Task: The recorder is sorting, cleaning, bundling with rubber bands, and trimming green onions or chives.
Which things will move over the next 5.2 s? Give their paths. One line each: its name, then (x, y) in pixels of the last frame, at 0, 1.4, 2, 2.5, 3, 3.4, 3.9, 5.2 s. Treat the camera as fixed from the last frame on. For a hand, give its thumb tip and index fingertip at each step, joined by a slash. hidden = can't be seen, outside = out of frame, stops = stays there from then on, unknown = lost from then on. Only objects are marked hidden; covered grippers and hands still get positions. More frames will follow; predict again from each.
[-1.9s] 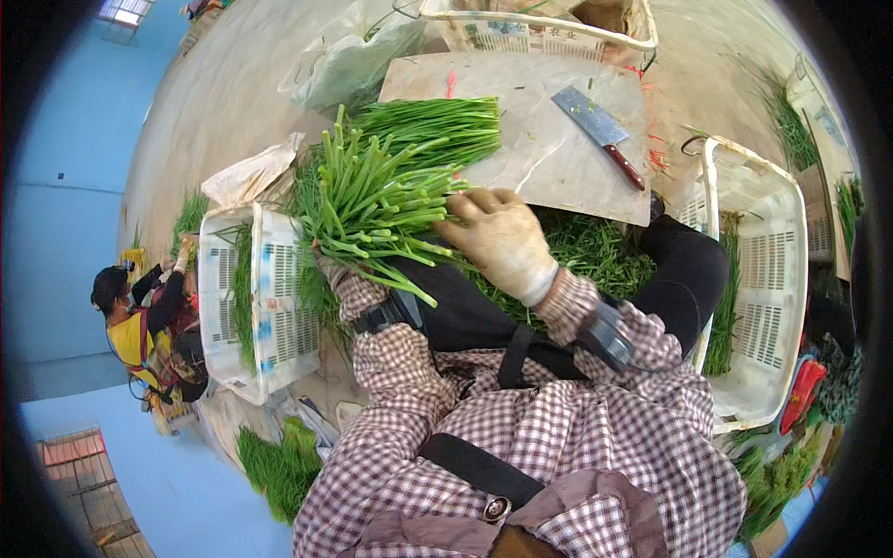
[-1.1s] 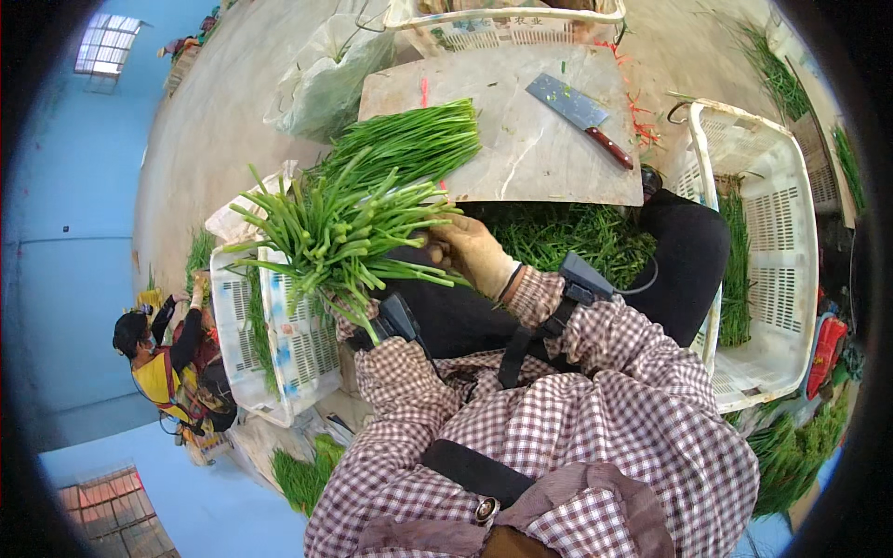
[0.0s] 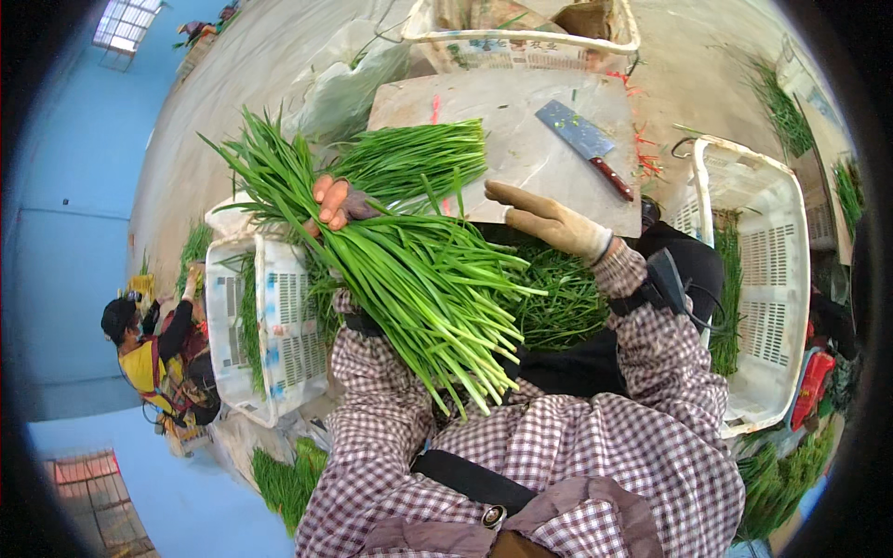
bunch of green chives: (384, 265) (616, 114) (540, 146) (539, 145) (533, 146) (535, 143) (530, 131) (407, 168)
left hand: (311, 226)/(315, 192) (586, 113)/(556, 49) (541, 190)/(540, 200) (546, 198)/(505, 175) (522, 187)/(521, 198) (541, 190)/(510, 202) (546, 180)/(547, 185) (464, 145)/(479, 146)
right hand: (510, 217)/(493, 183) (587, 157)/(579, 127) (574, 123)/(569, 117) (560, 206)/(586, 191) (563, 194)/(566, 199) (563, 183)/(570, 194) (551, 179)/(552, 176) (458, 157)/(441, 122)

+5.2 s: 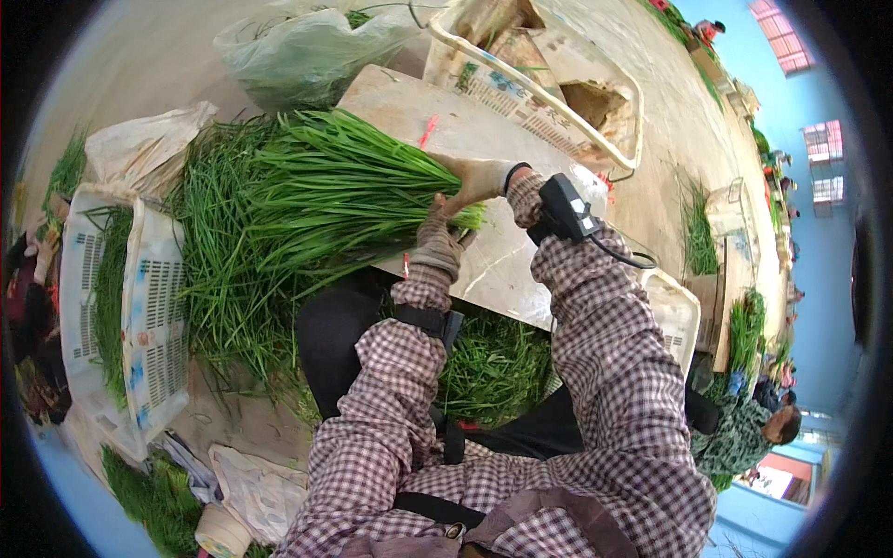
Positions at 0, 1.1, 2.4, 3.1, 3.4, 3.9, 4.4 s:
bunch of green chives: (366, 188) (361, 185) (358, 175) (329, 185) (361, 198) (385, 201) (381, 198)
red plastic tie: (406, 262) (406, 262) (406, 262) (406, 262) (406, 262) (406, 262) (468, 256)
left hand: (435, 190)/(442, 194) (410, 245)/(429, 180) (398, 235)/(425, 174) (407, 183)/(430, 154) (455, 204)/(468, 180) (429, 233)/(449, 182) (423, 243)/(447, 182)
right hand: (438, 206)/(425, 157) (437, 216)/(425, 154) (470, 220)/(473, 204) (415, 170)/(412, 170) (454, 194)/(447, 184) (452, 297)/(430, 271) (471, 254)/(460, 252)

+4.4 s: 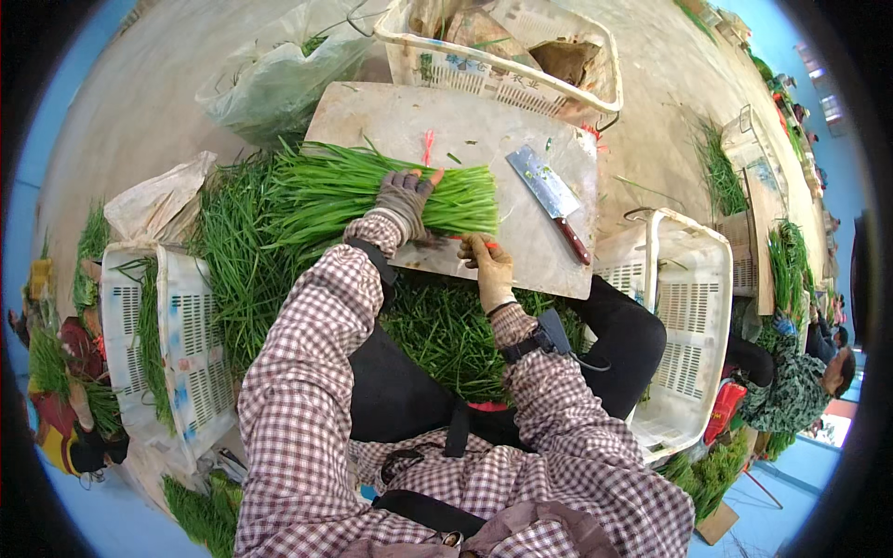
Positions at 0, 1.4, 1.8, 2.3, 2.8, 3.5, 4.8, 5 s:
red plastic tie: (453, 237) (452, 234) (458, 216) (455, 195) (443, 200) (429, 181) (442, 235) (443, 232)
left hand: (426, 232)/(437, 165) (437, 219)/(435, 171) (437, 225)/(439, 170) (442, 218)/(439, 177) (454, 221)/(445, 171) (448, 198)/(447, 173) (461, 196)/(454, 185) (469, 187)/(461, 186)
right hand: (472, 234)/(462, 233) (452, 188)/(449, 182) (442, 193)/(437, 185) (483, 202)/(487, 187) (468, 216)/(472, 223) (443, 189)/(459, 192) (460, 240)/(459, 250) (483, 205)/(477, 207)

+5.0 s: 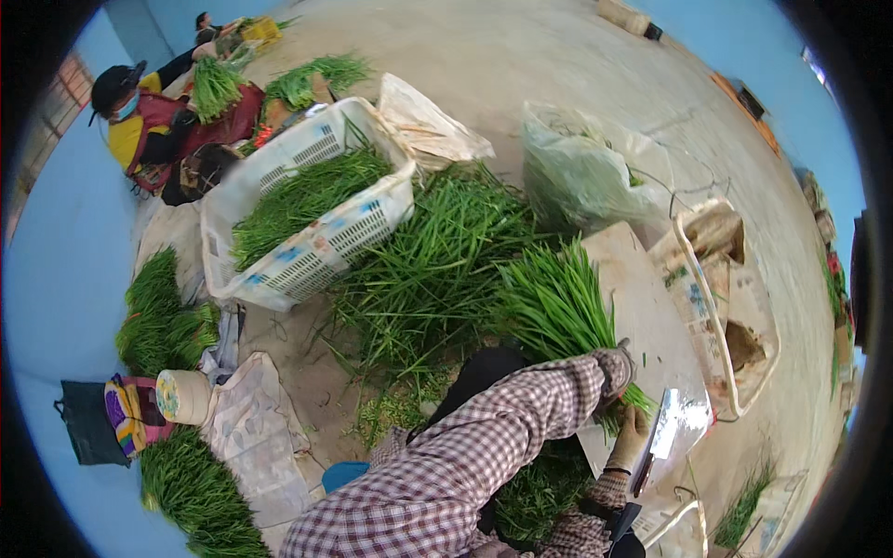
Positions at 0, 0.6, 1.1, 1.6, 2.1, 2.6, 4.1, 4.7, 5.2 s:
bunch of green chives: (572, 318) (584, 326) (577, 332) (586, 326) (570, 317) (581, 335) (575, 336) (577, 343) (587, 342)
red plastic tie: (606, 400) (606, 394) (605, 389) (615, 362) (627, 363) (609, 393) (624, 390) (608, 401) (621, 408)
left hand: (626, 379)/(621, 373) (626, 393)/(628, 380) (618, 368)/(626, 355) (602, 376)/(630, 348) (609, 366)/(625, 347) (604, 379)/(633, 356) (617, 380)/(629, 370) (612, 381)/(626, 369) (593, 391)/(622, 366)
right hand: (632, 403)/(627, 400) (653, 394)/(637, 390) (584, 405)/(576, 408) (622, 402)/(645, 390) (648, 363)/(637, 361) (607, 414)/(597, 413) (662, 367)/(649, 375) (577, 429)/(564, 433) (594, 448)/(606, 448)

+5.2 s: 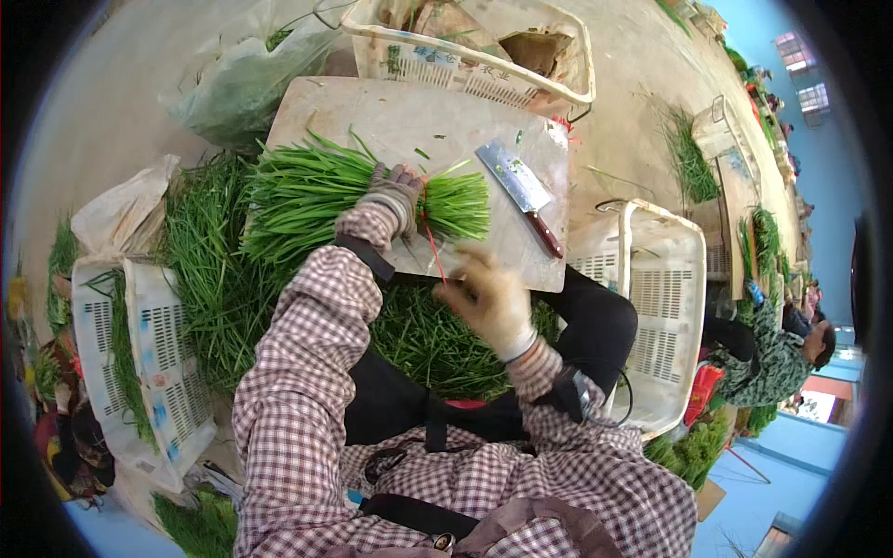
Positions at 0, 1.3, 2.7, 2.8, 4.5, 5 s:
bunch of green chives: (360, 199) (343, 195) (335, 215) (340, 213) (233, 149) (329, 195)
red plastic tie: (427, 230) (412, 265) (426, 280) (430, 279) (289, 209) (290, 164)
cleaver with wooden handle: (519, 187) (510, 182) (459, 182) (463, 177) (468, 268) (510, 235)
left hand: (412, 226)/(416, 178) (421, 230)/(429, 179) (427, 231)/(432, 186) (430, 234)/(433, 189) (273, 177)/(271, 156) (251, 162)/(285, 109)
right hand: (443, 290)/(457, 275) (519, 225)/(531, 202) (464, 227)/(469, 233) (466, 218)/(470, 223) (507, 287)/(498, 266) (530, 201)/(555, 167)

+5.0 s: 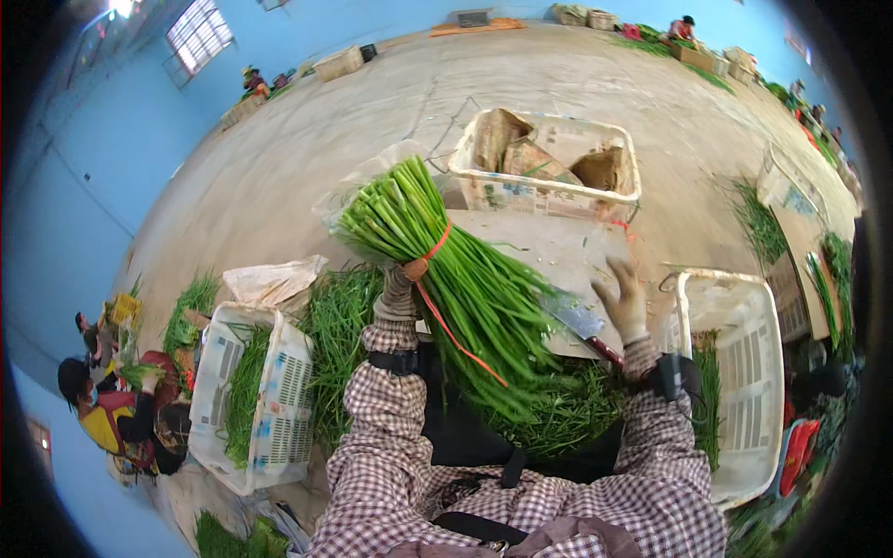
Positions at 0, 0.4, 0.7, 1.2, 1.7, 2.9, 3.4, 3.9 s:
bunch of green chives: (453, 286) (518, 319) (529, 347) (521, 373) (720, 385) (689, 554) stops
red plastic tie: (430, 258) (520, 278) (532, 288) (540, 320) (772, 450) hidden hidden hidden
white plastic crate: (726, 377) (726, 377) (726, 377) (726, 377) (726, 377) (726, 377) (712, 396) (691, 405)
left hand: (407, 253)/(426, 226) (506, 272)/(545, 249) (528, 280)/(540, 264) (527, 330)/(535, 322) (661, 477)/(716, 417) (555, 351)/(552, 342) (589, 366)/(579, 324) (567, 331)/(554, 294)
right hand: (592, 286)/(608, 257) (532, 341)/(567, 250) (546, 333)/(547, 296) (547, 349)/(562, 325) (714, 492)/(757, 454) outside (731, 486)/(738, 481) (658, 478)/(671, 481)

